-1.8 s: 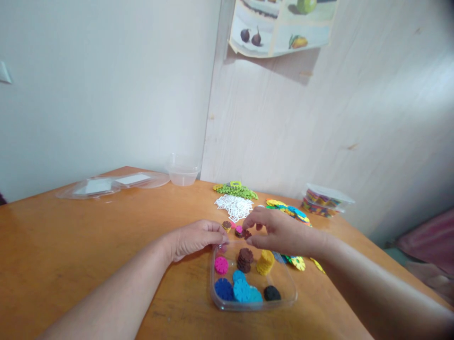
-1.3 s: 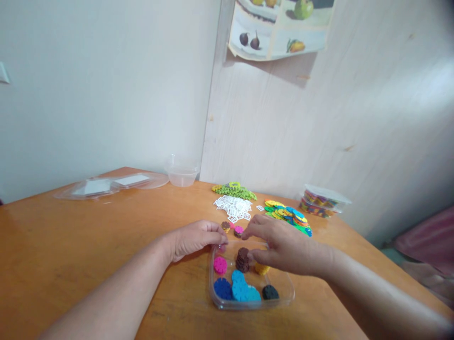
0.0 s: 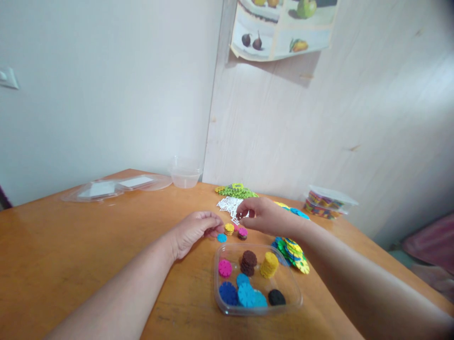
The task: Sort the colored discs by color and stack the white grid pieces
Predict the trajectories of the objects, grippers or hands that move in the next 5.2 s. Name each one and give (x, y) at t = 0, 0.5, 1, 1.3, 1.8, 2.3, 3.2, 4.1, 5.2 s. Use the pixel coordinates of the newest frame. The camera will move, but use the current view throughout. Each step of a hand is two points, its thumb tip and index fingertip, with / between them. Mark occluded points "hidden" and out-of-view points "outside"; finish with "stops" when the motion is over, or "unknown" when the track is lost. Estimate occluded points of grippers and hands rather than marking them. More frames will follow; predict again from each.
brown disc: (240, 216) (256, 249) (249, 256) stops
magenta disc: (243, 231) (243, 231) (243, 231) (243, 231) (243, 231) (243, 231) (243, 231) (242, 230) (227, 265)
left hand: (223, 222)/(222, 226) (223, 222)/(221, 227) (224, 223)/(223, 228) (229, 227)/(228, 233) (237, 246)/(232, 259) (242, 254)/(238, 266) (219, 216)/(218, 225) (217, 224)/(213, 233) (215, 228)/(213, 235)
right hand: (246, 222)/(238, 219) (264, 255)/(254, 254) (266, 253)/(256, 251) (282, 264)/(275, 271) (280, 269)/(273, 273) (274, 272)/(274, 274) (276, 230)/(270, 235) (244, 238)/(243, 229) (235, 263)/(228, 257)

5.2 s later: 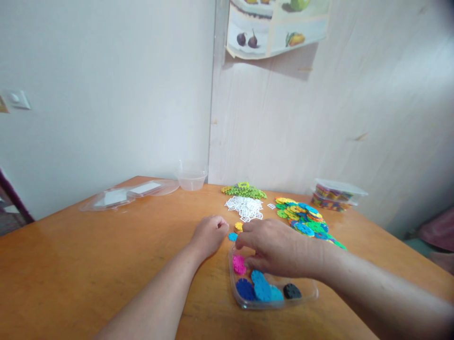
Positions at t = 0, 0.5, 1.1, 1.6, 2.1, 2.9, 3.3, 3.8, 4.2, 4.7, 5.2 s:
pinkish-red disc: (246, 225) (246, 225) (246, 225) (245, 224) (245, 223) (246, 229) (243, 260) stops
yellow disc: (239, 226) (239, 226) (239, 226) (239, 226) (239, 226) (239, 226) (239, 226) (239, 226) (239, 226) (238, 225) (248, 220)
right hand: (248, 260)/(241, 255) (252, 223)/(245, 220) (248, 227)/(243, 223) (248, 228)/(244, 225) (247, 228)/(246, 225) (253, 223)/(246, 221) (252, 254)/(242, 252) (251, 253)/(246, 255) (256, 224)/(248, 222) (242, 231)/(239, 224) (253, 227)/(248, 220)

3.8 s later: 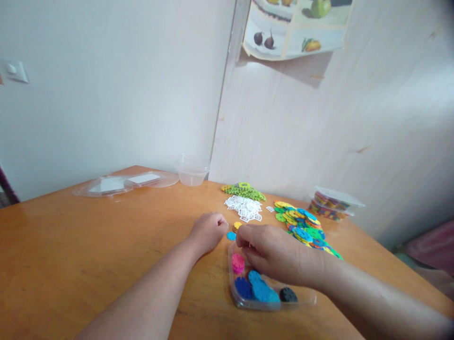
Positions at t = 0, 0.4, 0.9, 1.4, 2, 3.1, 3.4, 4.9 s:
yellow disc: (238, 225) (238, 225) (237, 224) (248, 220) (283, 251) (284, 256) stops
yellow disc: hidden hidden hidden (238, 225) (238, 225) (238, 225) (238, 225) (278, 269)
right hand: (251, 253)/(247, 255) (257, 225)/(249, 222) (241, 231)/(238, 224) (254, 227)/(248, 220) (293, 256)/(280, 249) (287, 240)/(278, 234) (258, 227)/(252, 222) (291, 280)/(275, 266)

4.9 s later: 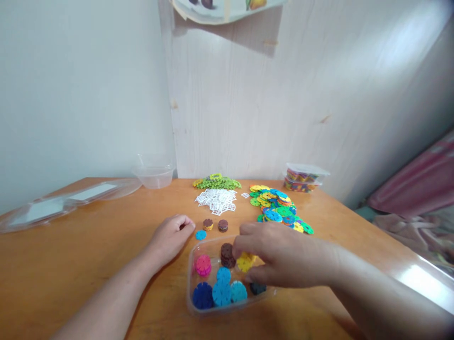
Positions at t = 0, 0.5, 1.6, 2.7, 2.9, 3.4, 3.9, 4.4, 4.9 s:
yellow disc: (245, 263) (244, 273) stops
brown disc: (208, 223) (208, 223) (209, 221) (228, 250) (228, 250) (228, 250) (228, 250) hidden hidden
brown disc: (223, 224) (223, 224) (223, 224) (223, 224) (223, 224) (223, 222) (232, 240) (229, 249) (228, 249)
right hand: (253, 275)/(236, 265) (255, 275)/(241, 266) (213, 227)/(209, 224) (233, 225)/(228, 219) (228, 224)/(226, 217) (227, 228)/(224, 226) (238, 248)/(228, 243) (236, 260)/(233, 257) (254, 234)/(256, 239)

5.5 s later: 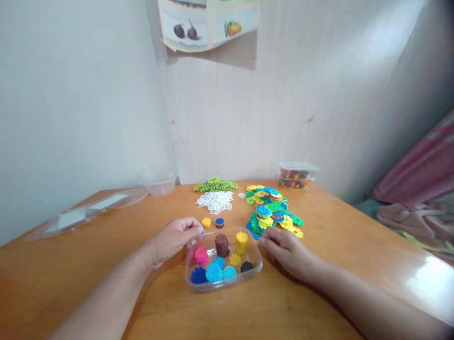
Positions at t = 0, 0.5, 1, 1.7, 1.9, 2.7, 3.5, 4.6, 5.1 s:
yellow disc: (206, 222) (206, 222) (206, 222) (206, 222) (206, 221) (218, 217) (244, 264) stops
left hand: (205, 230)/(202, 236) (211, 237)/(209, 240) (210, 230)/(206, 236) (209, 225)/(206, 221) (212, 227)/(209, 224) (222, 222)/(225, 215) (239, 260)/(244, 260) (211, 227)/(206, 224) (208, 225)/(204, 223)
right hand: (262, 240)/(271, 251) (261, 240)/(264, 250) (262, 233)/(269, 243) stops

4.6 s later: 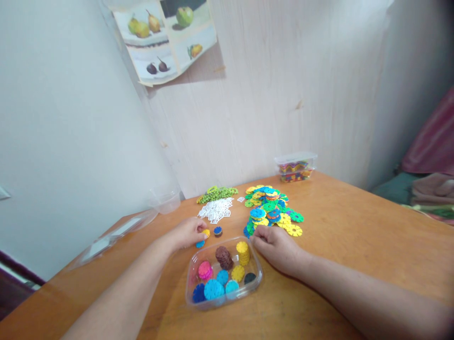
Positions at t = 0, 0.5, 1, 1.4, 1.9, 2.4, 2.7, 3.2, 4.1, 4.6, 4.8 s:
yellow disc: (206, 232) (205, 233) (222, 249) (235, 265) (237, 272) (237, 272) (237, 272) (237, 272) hidden hidden hidden
yellow disc: hidden hidden hidden hidden hidden (207, 232) (206, 233) (206, 224) (239, 272) stops
left hand: (210, 238)/(207, 235) (207, 236)/(205, 234) (221, 254)/(226, 248) (229, 272)/(233, 271) (210, 231)/(214, 231) (209, 237)/(206, 235) (208, 237)/(207, 234) (208, 230)/(209, 223) (229, 271)/(233, 270) (234, 276)/(235, 291) (229, 274)/(228, 287)

